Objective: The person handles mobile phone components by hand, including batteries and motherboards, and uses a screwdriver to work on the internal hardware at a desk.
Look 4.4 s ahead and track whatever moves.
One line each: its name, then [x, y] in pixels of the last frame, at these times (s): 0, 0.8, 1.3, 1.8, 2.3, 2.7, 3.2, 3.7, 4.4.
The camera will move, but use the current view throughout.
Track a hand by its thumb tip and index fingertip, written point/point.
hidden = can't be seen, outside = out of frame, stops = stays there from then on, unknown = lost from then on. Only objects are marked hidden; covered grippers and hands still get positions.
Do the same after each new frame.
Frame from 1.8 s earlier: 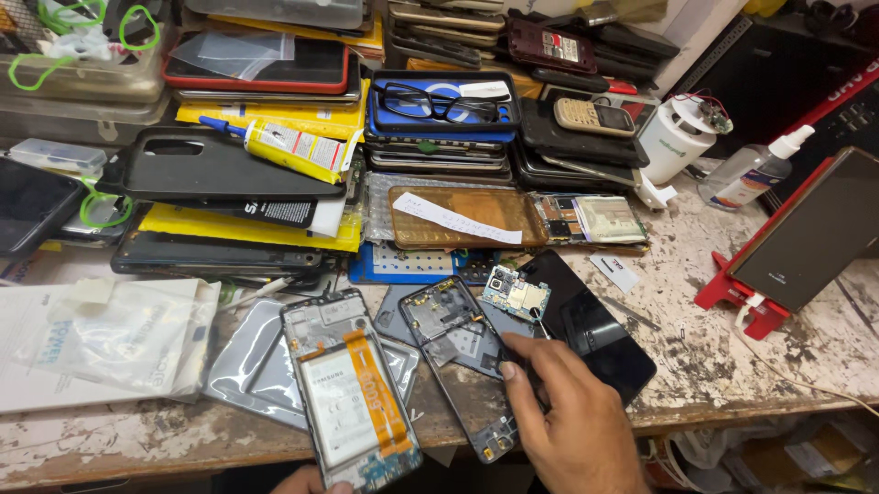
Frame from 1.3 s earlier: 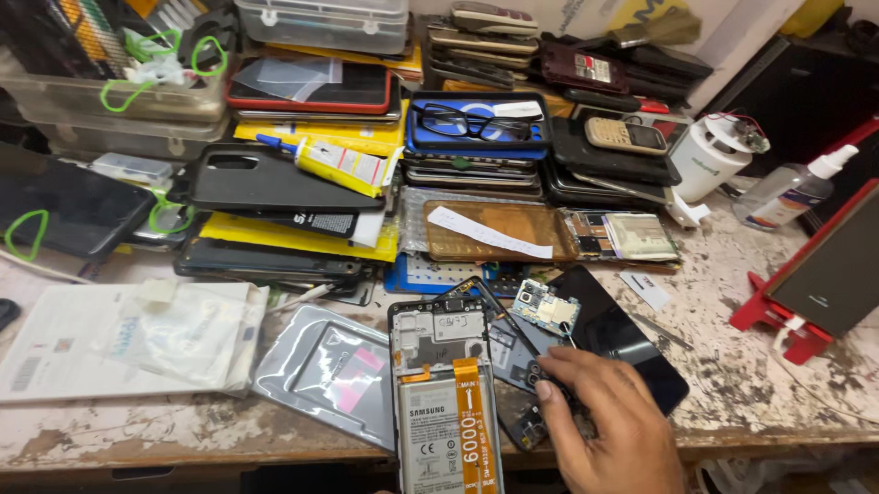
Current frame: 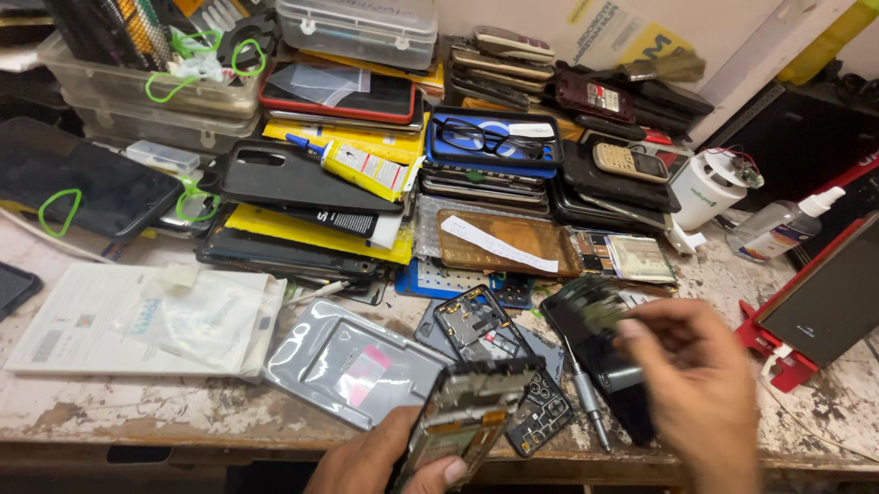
phone motherboard: [599, 307] [487, 362] [489, 361] [487, 365] [487, 365] [492, 376] [496, 364] [489, 367] [490, 378]
left hand: [455, 461]/[444, 408] [464, 459]/[465, 394] [462, 462]/[464, 396] [468, 462]/[467, 401] [463, 464]/[464, 404] stops
right hand: [623, 332]/[633, 319] [540, 371]/[533, 356] [547, 373]/[543, 356] [533, 373]/[528, 360] [539, 374]/[526, 353] [548, 380]/[535, 363] [550, 377]/[541, 353] [541, 379]/[530, 358] [544, 382]/[530, 366]

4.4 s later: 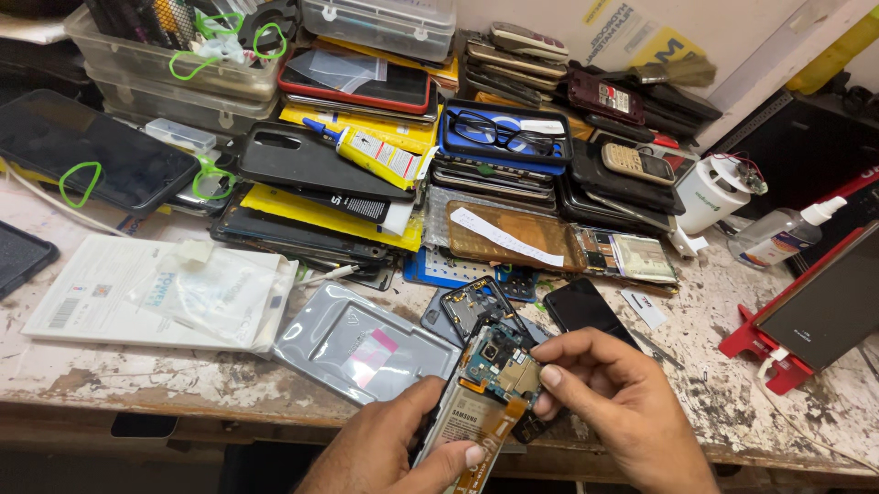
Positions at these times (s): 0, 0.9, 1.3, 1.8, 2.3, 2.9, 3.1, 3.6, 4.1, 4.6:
opened Samsung phone body with battery: [471, 416] [467, 428] [457, 433] [466, 437] [465, 433] [463, 436] [462, 437] [453, 433] stops
phone motherboard: [503, 365] [488, 377] [475, 379] [485, 385] [480, 384] [477, 384] stops
left hand: [474, 448]/[472, 395] [459, 414]/[470, 385] [439, 380]/[444, 399] [442, 381]/[453, 394] [455, 407]/[464, 393] [449, 413]/[464, 399] [448, 407]/[460, 397] [444, 403]/[449, 389] [446, 410]/[452, 382] [445, 413]/[449, 387]
right hand: [552, 375]/[538, 359] [539, 385]/[525, 363] [527, 398]/[509, 366] [520, 394]/[511, 371] [514, 390]/[506, 373] [516, 388]/[506, 365] [513, 391]/[503, 368] [497, 409]/[491, 359] [498, 417]/[488, 357] [482, 425]/[487, 366]

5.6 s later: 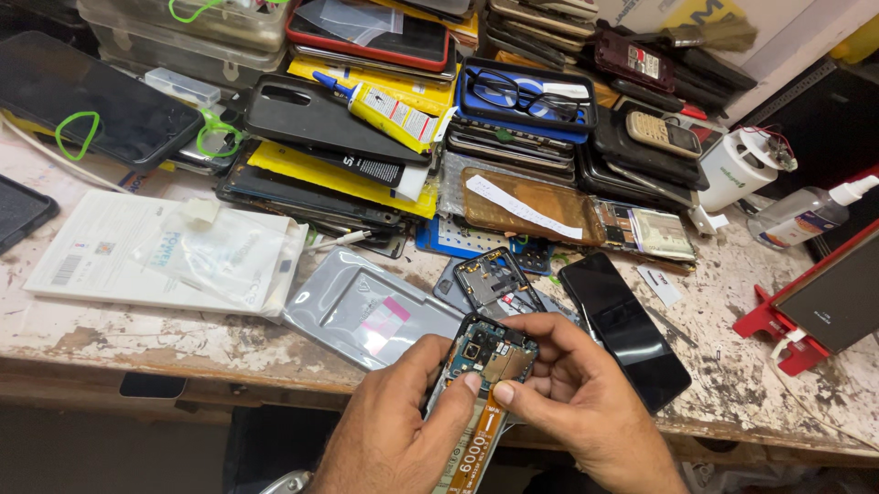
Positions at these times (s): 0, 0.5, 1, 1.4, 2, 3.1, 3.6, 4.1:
phone motherboard: [492, 357] [483, 363] [472, 354] [478, 359] [483, 365] [495, 381] [495, 381] [490, 374]
left hand: [467, 380]/[471, 357] [464, 376]/[459, 375] [453, 363]/[458, 355] [457, 367]/[460, 361] [465, 376]/[463, 363] [474, 403]/[461, 376] [475, 404]/[461, 379] [466, 392]/[457, 362]
right hand: [505, 392]/[504, 329] [510, 393]/[503, 337] [530, 431]/[524, 356] [518, 425]/[523, 356] [520, 418]/[546, 361] [532, 416]/[550, 350] stops

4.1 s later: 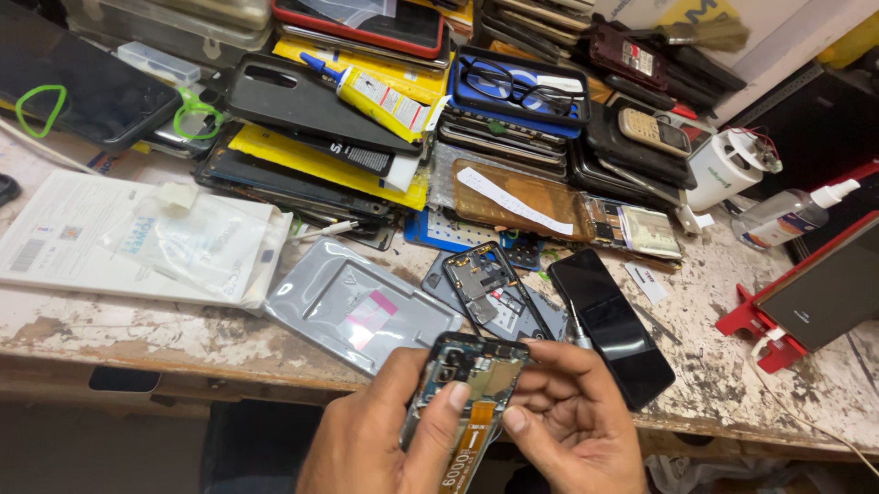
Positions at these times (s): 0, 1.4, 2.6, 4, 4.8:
opened Samsung phone body with battery: [460, 419] [461, 411] [475, 399] [482, 401] [476, 396]
phone motherboard: [477, 372] [474, 363] [490, 367] [496, 356] [488, 349]
left hand: [452, 390]/[442, 359] [455, 379]/[448, 364] [471, 398]/[453, 355] [476, 378]/[459, 334] [467, 364]/[459, 354]
right hand: [512, 412]/[530, 345] [512, 407]/[520, 394] [519, 397]/[545, 369] [524, 395]/[544, 380] [519, 397]/[534, 382]

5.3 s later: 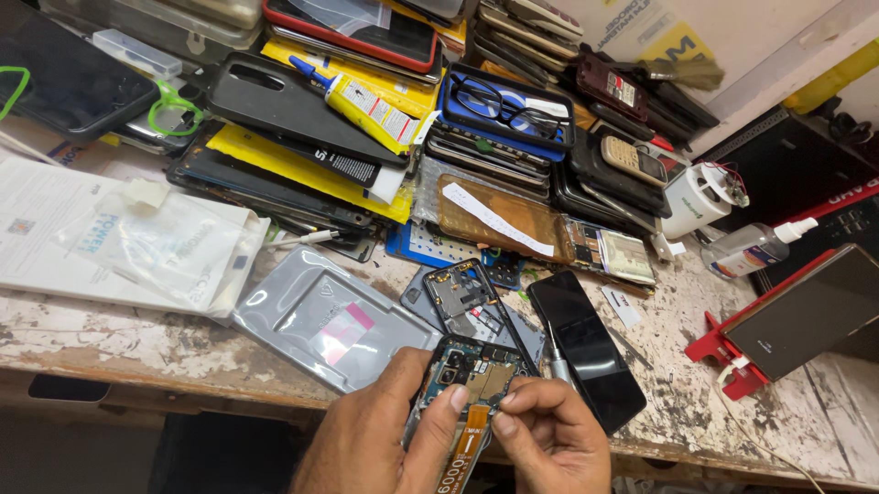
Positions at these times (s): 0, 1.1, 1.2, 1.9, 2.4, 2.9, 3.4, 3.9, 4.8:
opened Samsung phone body with battery: [460, 421] [457, 427] [456, 428] [454, 432] [465, 423] [468, 426] [470, 423] [453, 440] [466, 437]
phone motherboard: [474, 375] [471, 379] [467, 381] [467, 390] [480, 394] [483, 394] [483, 393] [467, 398] [479, 404]
left hand: [453, 394]/[442, 366] [451, 397]/[435, 384] [449, 401]/[437, 377] [450, 407]/[437, 368] [461, 420]/[442, 381] [464, 419]/[446, 375] [465, 422]/[446, 377] [449, 416]/[441, 376] [460, 433]/[444, 397]

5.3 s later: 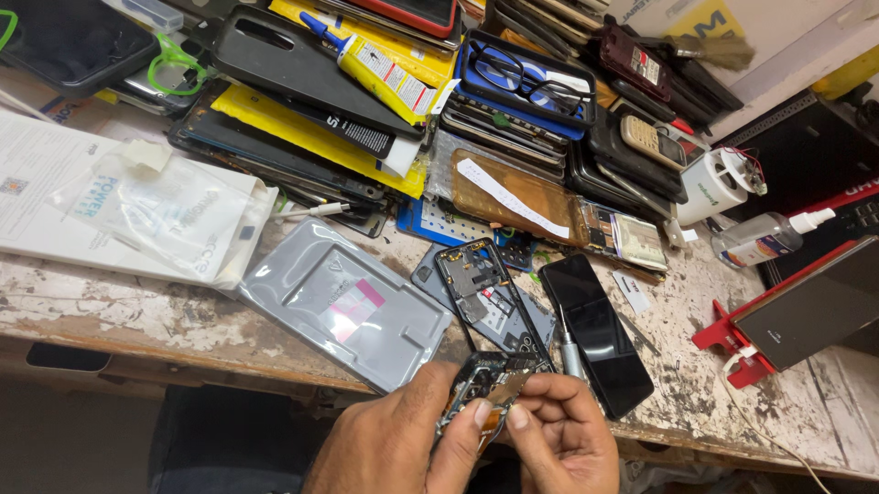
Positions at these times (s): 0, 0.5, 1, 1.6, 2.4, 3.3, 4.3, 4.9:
opened Samsung phone body with battery: [477, 416] [481, 413] [481, 413] [463, 410] [377, 358] [363, 361] [367, 365] [396, 374]
black phone mid-frame: [494, 316] [494, 316] [494, 316] [494, 316] [494, 316] [518, 290] [471, 289] [461, 289]
phone motherboard: [494, 384] [496, 390] [496, 388] [476, 363] [384, 304] [368, 323] [371, 331] [407, 332]
grey-blue phone back cover: [482, 298] [482, 298] [482, 298] [482, 298] [482, 298] [496, 298] [507, 305] [494, 296]
silver precision screwdriver: [570, 354] [570, 354] [570, 354] [570, 354] [570, 354] hidden hidden [601, 368]
left hand: [475, 413]/[457, 377] [477, 423]/[458, 384] [474, 424]/[457, 382] [460, 375]/[458, 357] [368, 325]/[376, 294] [349, 336]/[355, 320] [352, 343]/[357, 327] [395, 354]/[398, 314]
right hand: [518, 409]/[526, 381] [515, 412]/[524, 387] [515, 415]/[524, 392] [516, 405]/[521, 377] [538, 392]/[543, 379] [519, 357]/[559, 272] [515, 360]/[559, 298] [611, 344]/[603, 320]

